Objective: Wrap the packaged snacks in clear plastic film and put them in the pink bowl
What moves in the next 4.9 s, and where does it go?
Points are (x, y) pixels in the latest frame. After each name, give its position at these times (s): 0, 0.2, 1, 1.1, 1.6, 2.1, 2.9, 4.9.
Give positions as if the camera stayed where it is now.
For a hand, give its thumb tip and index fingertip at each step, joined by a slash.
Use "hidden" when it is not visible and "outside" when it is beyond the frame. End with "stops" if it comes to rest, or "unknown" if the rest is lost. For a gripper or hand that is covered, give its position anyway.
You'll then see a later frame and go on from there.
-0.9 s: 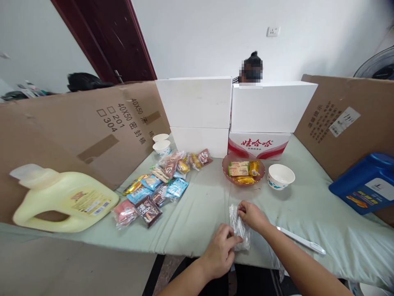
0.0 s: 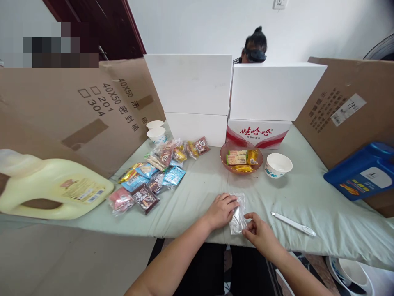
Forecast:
clear plastic film: (238, 215) (240, 214) (239, 224) (238, 223) (232, 211) (234, 212) (230, 216) hidden
clear plastic film: (174, 176) (174, 176) (174, 176) (174, 176) (174, 176) (174, 176) (174, 176) (207, 181)
blue snack packets: (174, 176) (174, 176) (174, 176) (174, 176) (174, 176) (174, 176) (174, 176) (207, 181)
white utility knife: (294, 224) (294, 224) (294, 224) (294, 224) (294, 224) (294, 224) (294, 224) (286, 220)
left hand: (233, 210)/(241, 205) (233, 210)/(241, 205) (233, 213)/(239, 213) (233, 214)/(239, 213) (227, 209)/(236, 193) (231, 211)/(237, 201) (220, 200)/(226, 197) (201, 192)/(206, 185)
right hand: (245, 231)/(243, 220) (252, 227)/(253, 218) (243, 242)/(234, 237) (243, 243)/(236, 243) (238, 202)/(236, 204) (239, 202)/(237, 200) (227, 241)/(226, 212) (285, 225)/(284, 218)

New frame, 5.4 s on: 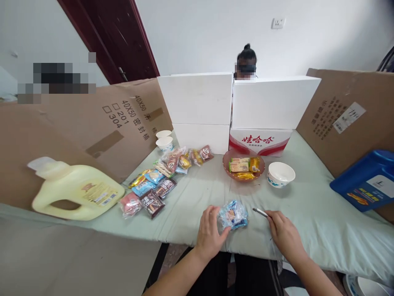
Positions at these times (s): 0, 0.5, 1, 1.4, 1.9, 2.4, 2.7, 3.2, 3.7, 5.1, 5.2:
clear plastic film: (233, 215) (235, 212) (236, 215) (237, 217) (221, 228) (224, 225) (223, 221) (223, 217) (223, 227) (237, 226) (237, 228)
blue snack packets: (233, 215) (235, 212) (236, 215) (236, 217) (219, 228) (226, 226) (225, 226) (226, 228) (219, 188) (239, 169) (239, 169)
white utility knife: (267, 216) (248, 224) (254, 215) (295, 224) stops
left hand: (225, 225)/(220, 208) (237, 224)/(240, 218) (234, 229)/(237, 227) (233, 224)/(234, 227) (188, 211)/(183, 207) (220, 230)/(222, 213) (222, 234)/(221, 212) (226, 246)/(226, 220) (220, 188)/(219, 182) (229, 236)/(229, 225) (222, 267)/(224, 243)
right hand: (268, 218)/(264, 214) (249, 224)/(245, 216) (258, 217)/(249, 210) (252, 223)/(253, 206) (269, 217)/(265, 215) (240, 225)/(237, 213) (243, 244)/(241, 251) (233, 244)/(230, 242) (233, 246)/(232, 247) (257, 262)/(243, 245) (265, 265)/(247, 246)

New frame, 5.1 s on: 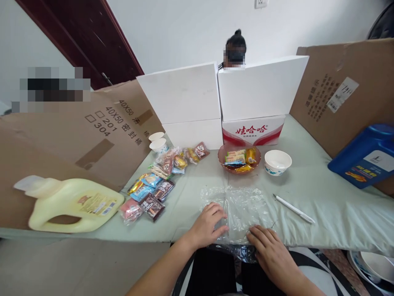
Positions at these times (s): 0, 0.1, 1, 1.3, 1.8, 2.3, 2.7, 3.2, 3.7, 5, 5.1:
clear plastic film: (237, 219) (238, 221) (229, 209) (229, 209) (238, 211) (232, 210) (230, 210) (232, 206) (233, 207) (243, 224) (244, 227)
left hand: (230, 229)/(229, 219) (225, 260)/(225, 236) (201, 204)/(200, 200) (201, 205)/(199, 199) (237, 218)/(237, 199) (220, 213)/(217, 195) (199, 231)/(204, 220) (196, 214)/(201, 215) (205, 195)/(205, 195) (229, 212)/(228, 202) (239, 220)/(239, 214)
right hand: (260, 250)/(245, 236) (268, 252)/(249, 236) (254, 202)/(254, 195) (256, 204)/(256, 195) (265, 200)/(264, 196) (242, 212)/(245, 194) (262, 236)/(257, 221) (266, 221)/(262, 220) (261, 206)/(260, 205) (273, 249)/(260, 241) (277, 255)/(265, 252)

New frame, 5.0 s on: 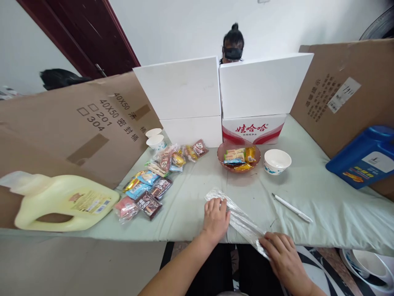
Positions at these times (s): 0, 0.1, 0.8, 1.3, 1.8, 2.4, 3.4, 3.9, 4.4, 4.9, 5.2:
clear plastic film: (241, 223) (243, 226) (243, 213) (243, 214) (236, 205) (239, 215) (237, 221) (237, 216) (236, 217) (236, 217) (240, 222)
left hand: (228, 211)/(227, 201) (238, 219)/(238, 213) (235, 221)/(232, 198) (247, 240)/(252, 238) (247, 218)/(244, 210) (243, 223)/(239, 213) (226, 211)/(227, 204) (235, 216)/(238, 211) stops
right hand: (271, 248)/(259, 240) (275, 254)/(263, 251) (239, 200)/(238, 200) (237, 197)/(235, 196) (238, 193)/(235, 190) (239, 200)/(237, 198) (234, 203)/(228, 200) (236, 202)/(233, 195) (245, 236)/(239, 226) (242, 249)/(233, 234) (249, 254)/(239, 245)

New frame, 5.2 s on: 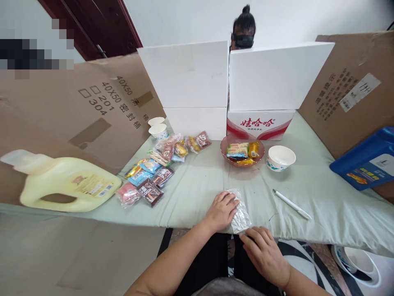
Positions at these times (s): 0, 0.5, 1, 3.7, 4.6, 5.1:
clear plastic film: (239, 214) (238, 218) (231, 207) hidden hidden hidden
dark brown snack packet: (150, 192) (150, 192) (150, 192) (175, 184) (231, 200) (240, 205)
clear plastic film: (150, 192) (150, 192) (150, 192) (176, 184) (231, 200) (240, 205)
white utility knife: (292, 205) (292, 205) (292, 205) (284, 203) (246, 207) (294, 210)
left hand: (235, 209)/(241, 202) (233, 210)/(240, 212) (224, 204)/(230, 191) (174, 188)/(174, 185) (222, 211)/(230, 205) (230, 204)/(235, 200)
right hand: (247, 244)/(238, 235) (245, 234)/(236, 235) (236, 200)/(234, 200) (286, 210)/(282, 202) (260, 212)/(247, 205) (251, 214)/(252, 193)

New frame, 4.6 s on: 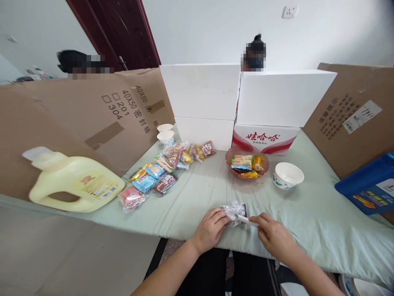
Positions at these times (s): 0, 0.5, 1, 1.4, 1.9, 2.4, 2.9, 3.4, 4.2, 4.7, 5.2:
dark brown snack packet: (235, 214) (243, 220) (223, 211) (224, 214) (233, 218) (222, 224) (231, 224) (255, 146) (238, 152) (243, 154) (243, 154)
clear plastic film: (235, 214) (243, 220) (223, 208) (224, 208) (225, 213) (230, 215) (224, 216) (239, 214) (240, 213) (226, 212) (222, 215)
white utility knife: (251, 222) (300, 230) stops
left hand: (224, 225)/(232, 219) (233, 218)/(238, 214) (200, 208)/(198, 203) (211, 214)/(215, 210) (227, 229)/(233, 227) (209, 224)/(221, 206) (208, 232)/(219, 222) (211, 234)/(218, 226) (216, 231)/(216, 224) (201, 221)/(202, 212) (225, 241)/(232, 241)
right hand: (263, 229)/(250, 220) (254, 231)/(256, 208) (272, 222)/(268, 217) (239, 212)/(235, 207) (243, 248)/(243, 251) (225, 229)/(218, 220) (232, 233)/(231, 219) (250, 149)/(252, 146) (237, 151)/(238, 147) (254, 239)/(253, 238) (239, 203)/(241, 193)

